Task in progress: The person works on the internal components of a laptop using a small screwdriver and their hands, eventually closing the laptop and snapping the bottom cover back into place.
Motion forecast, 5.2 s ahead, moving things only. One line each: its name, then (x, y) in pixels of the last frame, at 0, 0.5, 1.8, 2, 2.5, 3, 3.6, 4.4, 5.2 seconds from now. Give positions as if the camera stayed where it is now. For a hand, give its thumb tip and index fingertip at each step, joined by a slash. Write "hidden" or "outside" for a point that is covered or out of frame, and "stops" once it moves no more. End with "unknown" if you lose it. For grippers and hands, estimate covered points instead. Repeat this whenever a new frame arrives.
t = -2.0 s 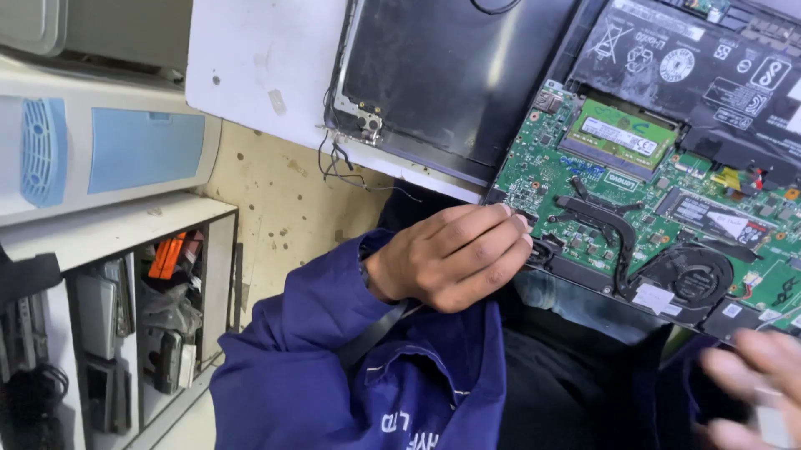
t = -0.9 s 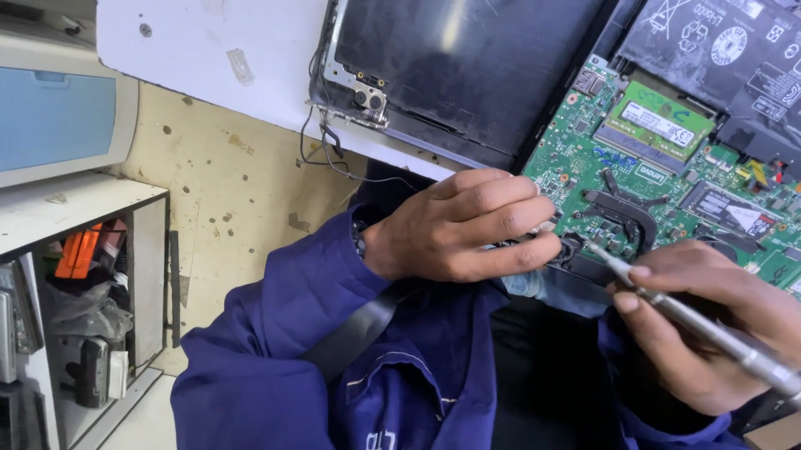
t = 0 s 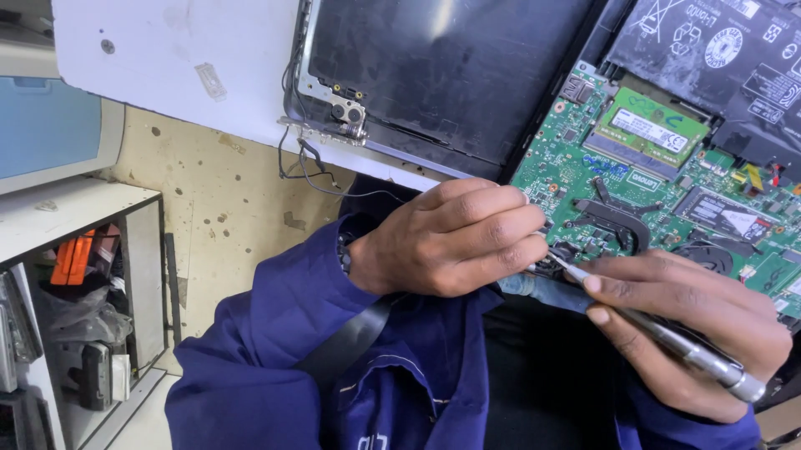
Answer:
silver precision screwdriver: (661, 331) (649, 343) (670, 363) (673, 365) (668, 366) (652, 369) (597, 371) (569, 351) (606, 374)
laptop base with exposed green motherboard: (707, 172) (725, 166) (723, 184) (721, 187) (695, 193) (689, 195) (637, 189) (683, 193) (728, 201)
left hand: (535, 232)/(537, 240) (541, 231)/(545, 243) (576, 253)/(587, 254) (576, 262)/(582, 262) (562, 262)/(570, 267) (560, 269)/(571, 264) (530, 259)/(548, 258) (546, 265)/(558, 260) (563, 275)/(573, 274)
right hand: (584, 311)/(588, 283) (600, 327)/(597, 279) (611, 338)/(608, 312) (611, 339)/(606, 314) (613, 347)/(604, 314) (587, 319)/(585, 294) (565, 327)/(565, 297) (541, 326)/(546, 323) (580, 356)/(576, 325)

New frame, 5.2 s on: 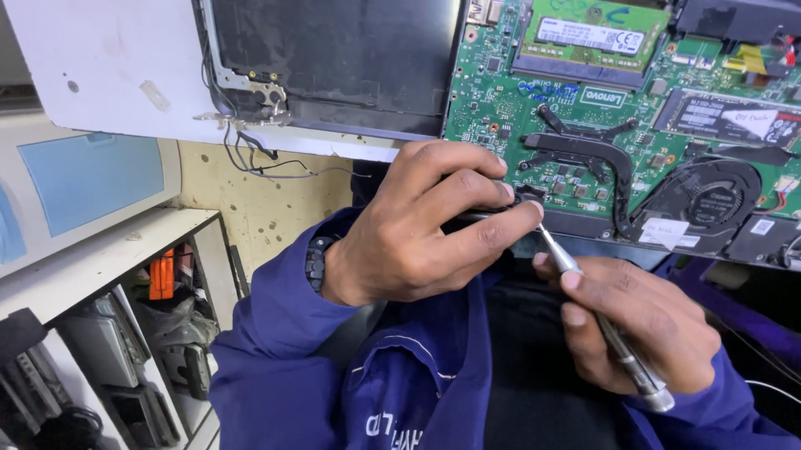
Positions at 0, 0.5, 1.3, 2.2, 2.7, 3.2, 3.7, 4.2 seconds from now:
silver precision screwdriver: (603, 323) (589, 315) (567, 303) (612, 247) (596, 274) (601, 269) (587, 342) (575, 309)
laptop base with exposed green motherboard: (701, 87) (700, 86) (704, 82) (659, 78) (677, 67) (704, 67) (670, 69) (686, 68)
left hand: (521, 217)/(535, 214) (541, 226)/(532, 211) (537, 213)/(548, 195) (517, 213)/(543, 196) (526, 187)/(525, 193) (489, 187)/(515, 198) (519, 174)/(522, 189) (527, 165)/(525, 203)
right hand: (572, 307)/(565, 273) (557, 298)/(553, 268) (538, 287)/(532, 270) (543, 221)/(569, 229) (531, 251)/(555, 268) (539, 246)/(557, 252) (554, 311)/(556, 294) (539, 283)/(545, 268)

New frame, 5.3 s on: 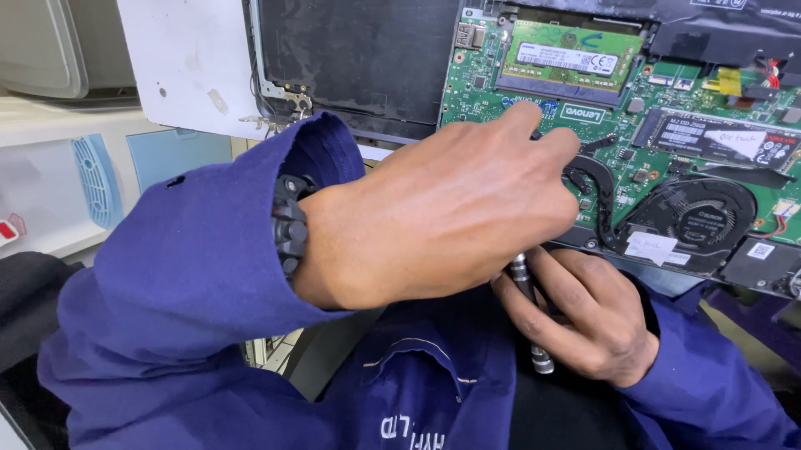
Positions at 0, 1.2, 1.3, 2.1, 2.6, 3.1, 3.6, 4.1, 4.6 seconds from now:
silver precision screwdriver: (526, 290) (532, 300) (532, 304) (581, 265) (561, 245) (564, 242) (579, 247) (564, 240) (564, 232)
laptop base with exposed green motherboard: (682, 106) (687, 104) (684, 101) (676, 93) (608, 91) (599, 98) (620, 94) (612, 98) (599, 97)
left hand: (523, 204)/(499, 225) (527, 223)/(494, 240) (531, 229)/(500, 233) (506, 194)/(500, 200) (470, 187)/(478, 201) (451, 232)/(474, 222) (465, 229)/(486, 222) stops
right hand: (521, 277)/(499, 276) (527, 275)/(510, 274) (531, 278)/(519, 282) (555, 239)/(543, 246) (523, 221)/(533, 222) (525, 219)/(534, 226) (536, 221)/(546, 230) (525, 226)/(531, 221) (524, 219)/(530, 217)

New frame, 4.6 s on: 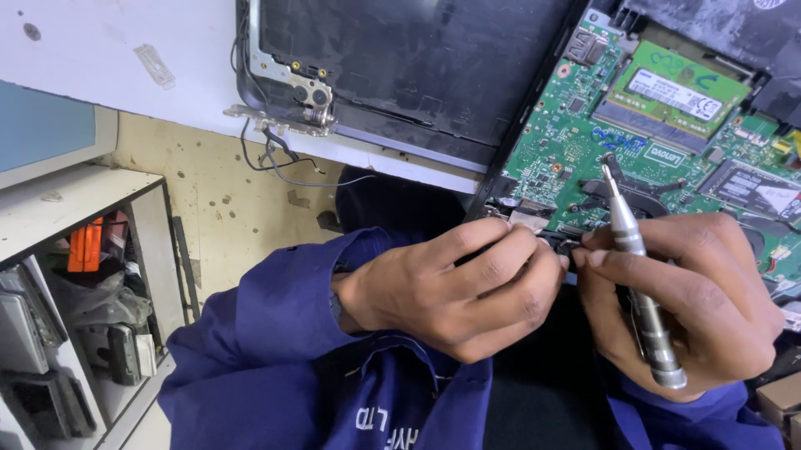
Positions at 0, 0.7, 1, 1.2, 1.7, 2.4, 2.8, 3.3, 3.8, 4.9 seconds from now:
silver precision screwdriver: (640, 281) (659, 287) (650, 280) (645, 289) (626, 265) (636, 300) (636, 285) (627, 272) (649, 304) (584, 319)
laptop base with exposed green motherboard: (728, 148) (727, 146) (729, 147) (726, 143) (738, 155) (744, 162) (759, 166) (740, 157) (741, 154) (719, 163)
left hand: (548, 289)/(551, 266) (538, 280)/(546, 269) (545, 283)/(558, 262) (550, 284)/(558, 264) (562, 285)/(558, 267) (583, 248)/(568, 258) (584, 260)/(570, 261) (554, 240)/(567, 244) (561, 238)/(548, 258) (579, 242)/(607, 223)
right hand: (582, 259)/(596, 260) (595, 275)/(619, 276) (587, 267)/(602, 264) (582, 272)/(602, 269) (577, 246)/(598, 245) (578, 275)/(605, 288) (582, 257)/(606, 260) (589, 242)/(590, 252) (595, 280)/(622, 287) (570, 308)/(569, 263)

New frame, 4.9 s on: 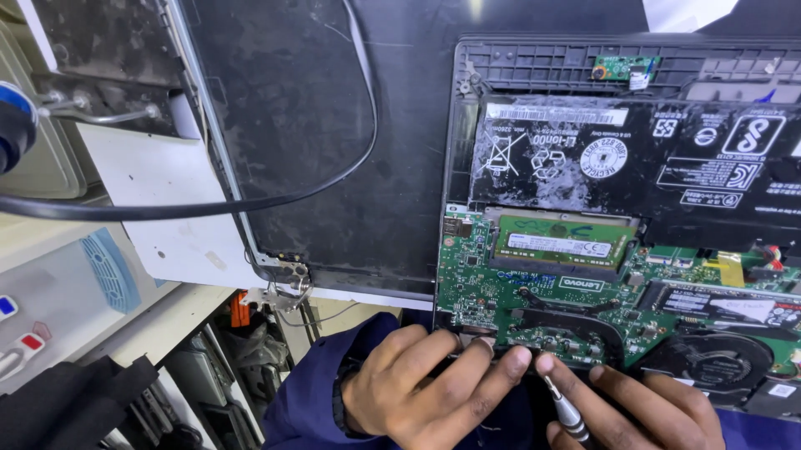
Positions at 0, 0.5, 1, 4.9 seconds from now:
laptop base with exposed green motherboard: (682, 262) (681, 265) (681, 268) (663, 280)
left hand: (513, 364)/(525, 353) (530, 376)/(522, 351) (533, 379)/(526, 348) (542, 381)/(528, 349)
right hand: (562, 404)/(550, 360) (558, 412)/(551, 361) (555, 435)/(545, 379) unknown

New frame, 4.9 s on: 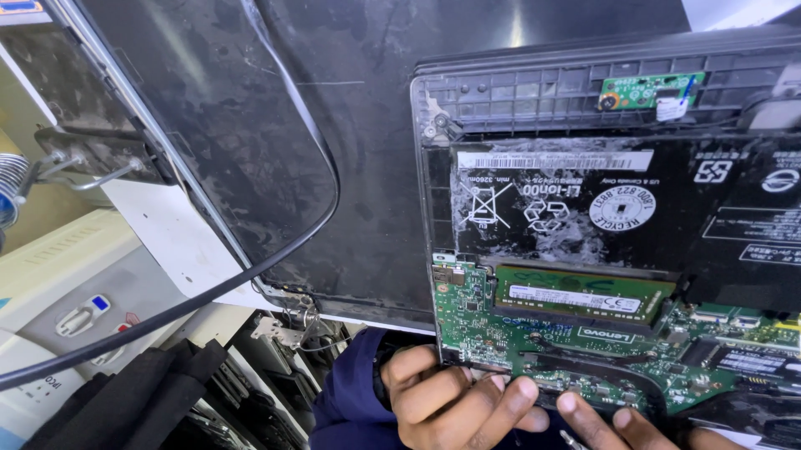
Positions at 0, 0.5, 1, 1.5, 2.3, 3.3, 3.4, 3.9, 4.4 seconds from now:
silver precision screwdriver: hidden (568, 444) (570, 437) (564, 443) outside outside outside outside outside
laptop base with exposed green motherboard: (701, 306) (702, 305) (691, 290) (691, 298) (737, 340) outside outside outside outside
left hand: (546, 415)/(529, 381) (543, 421)/(532, 381) (513, 382)/(515, 383) (515, 374)/(518, 378) (517, 434)/(525, 422) outside outside outside outside

